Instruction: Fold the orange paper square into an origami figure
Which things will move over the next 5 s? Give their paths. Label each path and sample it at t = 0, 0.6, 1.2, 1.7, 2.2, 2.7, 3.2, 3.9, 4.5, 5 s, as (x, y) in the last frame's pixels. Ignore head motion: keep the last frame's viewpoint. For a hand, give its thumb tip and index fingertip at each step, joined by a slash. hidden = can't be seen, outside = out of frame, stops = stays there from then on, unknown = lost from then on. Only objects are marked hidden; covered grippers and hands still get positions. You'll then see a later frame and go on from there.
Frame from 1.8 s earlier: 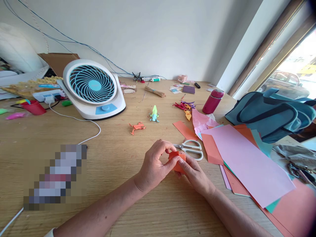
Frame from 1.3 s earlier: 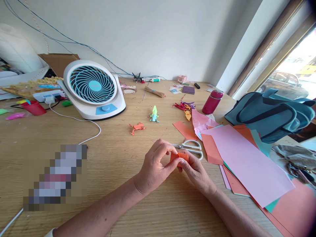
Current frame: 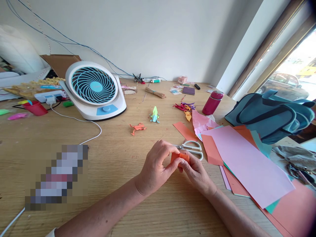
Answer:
partly folded orange origami paper: (181, 159) (187, 157) (191, 155) (191, 156) (191, 156) (189, 156) (182, 157) (184, 156) (183, 161) (181, 161)
left hand: (179, 156)/(180, 156) (179, 157)/(181, 158) (187, 160)/(185, 164) (189, 161)/(186, 163) (188, 161)/(186, 162) (185, 161)/(187, 161) (173, 160)/(173, 159) (174, 155)/(181, 155) (178, 160)/(179, 162) (178, 155)/(176, 157)
right hand: (179, 159)/(176, 163) (184, 159)/(180, 154) (192, 156)/(186, 147) (192, 156)/(185, 146) (193, 157)/(185, 146) (194, 158)/(185, 146) (190, 158)/(180, 149) (186, 155)/(178, 158) (185, 153)/(175, 164) (183, 154)/(175, 165)

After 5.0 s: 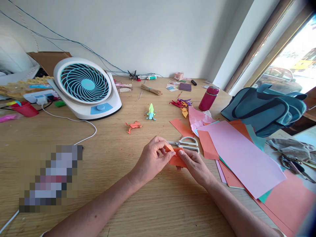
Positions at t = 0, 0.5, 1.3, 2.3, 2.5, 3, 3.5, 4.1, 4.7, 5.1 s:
partly folded orange origami paper: (176, 157) (174, 154) (174, 156) (173, 158) (173, 158) (171, 163) (172, 164) (176, 156) stops
left hand: (173, 151)/(172, 154) (169, 151)/(168, 157) (170, 154)/(169, 158) (165, 156)/(166, 159) (165, 156)/(166, 159) (165, 156)/(165, 160) (166, 155)/(167, 159) (177, 156)/(176, 157) (178, 157)/(180, 158) (177, 155)/(179, 157)
right hand: (179, 151)/(171, 162) (175, 156)/(173, 163) (173, 158)/(168, 161) (172, 159)/(172, 164) (171, 159)/(171, 163) (169, 160)/(175, 166) (170, 160)/(175, 165) (175, 158)/(176, 163) (177, 159)/(176, 161) (177, 159)/(177, 163)

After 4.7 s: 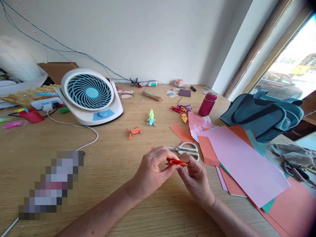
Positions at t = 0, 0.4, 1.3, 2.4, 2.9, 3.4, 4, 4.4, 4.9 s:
left hand: (177, 163)/(179, 164) (177, 161)/(178, 163) (176, 159)/(176, 165) (175, 156)/(172, 164) (173, 161)/(173, 161) (172, 161)/(172, 163) (173, 159)/(171, 163) (172, 155)/(170, 162) (175, 161)/(172, 160)
right hand: (177, 166)/(175, 167) (176, 165)/(177, 169) (174, 165)/(177, 170) (174, 164)/(177, 170) (173, 162)/(176, 168) (172, 164)/(175, 170) (171, 166)/(174, 172) (169, 168)/(173, 174) (174, 162)/(175, 167)

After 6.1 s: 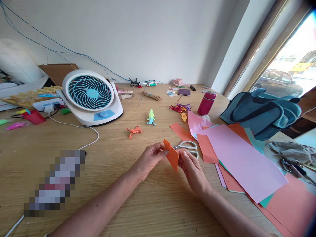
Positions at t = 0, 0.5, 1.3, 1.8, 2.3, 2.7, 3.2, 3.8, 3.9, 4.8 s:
partly folded orange origami paper: (172, 155) (169, 151) (168, 154) (167, 154) (168, 156) (170, 161) (168, 154) (165, 155) (165, 157) (163, 167)
left hand: (172, 150)/(172, 154) (166, 145)/(168, 150) (170, 153)/(167, 160) (167, 150)/(166, 154) (163, 155)/(171, 138) (164, 153)/(168, 153) (163, 149)/(161, 157) (163, 148)/(162, 155) (164, 148)/(164, 155) (166, 163)/(167, 162)
right hand: (182, 153)/(173, 158) (175, 157)/(177, 162) (172, 161)/(172, 155) (174, 159)/(172, 152) (174, 157)/(172, 150) (171, 164)/(169, 151) (169, 162)/(168, 153) (170, 170)/(165, 156) (171, 169)/(164, 157) (178, 164)/(168, 158)

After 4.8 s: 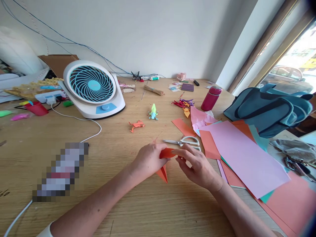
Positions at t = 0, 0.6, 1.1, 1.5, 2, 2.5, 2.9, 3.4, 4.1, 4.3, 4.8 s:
partly folded orange origami paper: (164, 161) (165, 164) (166, 161) (167, 158) (166, 159) (167, 156) (168, 163) (174, 167) (176, 175) (177, 176) (178, 170)
left hand: (168, 157)/(169, 156) (172, 160)/(173, 159) (171, 155)/(173, 156) (171, 153)/(174, 152) (171, 155)/(168, 157) (170, 154)/(167, 156) (174, 151)/(174, 156) (181, 155)/(184, 153) (175, 157)/(176, 155) (174, 162)/(175, 152) (168, 155)/(175, 151)
right hand: (180, 158)/(170, 152) (178, 158)/(176, 160) (179, 154)/(178, 148) (181, 153)/(181, 148) (184, 152)/(179, 153) (184, 151)/(183, 154) (181, 149)/(184, 144) (179, 153)/(176, 154) (179, 148)/(174, 145) (182, 146)/(175, 143) (175, 154)/(165, 153)

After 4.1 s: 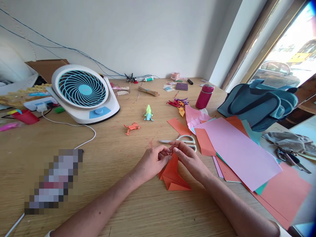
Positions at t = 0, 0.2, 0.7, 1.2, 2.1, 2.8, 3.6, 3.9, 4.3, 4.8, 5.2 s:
partly folded orange origami paper: (172, 175) (173, 176) (174, 170) (171, 176) (171, 180) (165, 177) (167, 184) stops
left hand: (171, 157)/(172, 155) (170, 162)/(171, 152) (164, 155)/(170, 151) (165, 156)/(169, 158) (165, 149)/(174, 152) (168, 149)/(175, 155) (171, 153)/(174, 157) (169, 153)/(173, 157) (169, 154)/(172, 159) (172, 156)/(174, 158) (172, 154)/(175, 157)
right hand: (174, 148)/(169, 145) (177, 146)/(170, 143) (170, 154)/(160, 154) (172, 166)/(161, 163) (168, 170)/(165, 175) (171, 156)/(165, 156) (169, 160)/(164, 163) (168, 160)/(163, 164) (167, 161)/(163, 165) (169, 158)/(165, 164) (167, 158)/(163, 162)

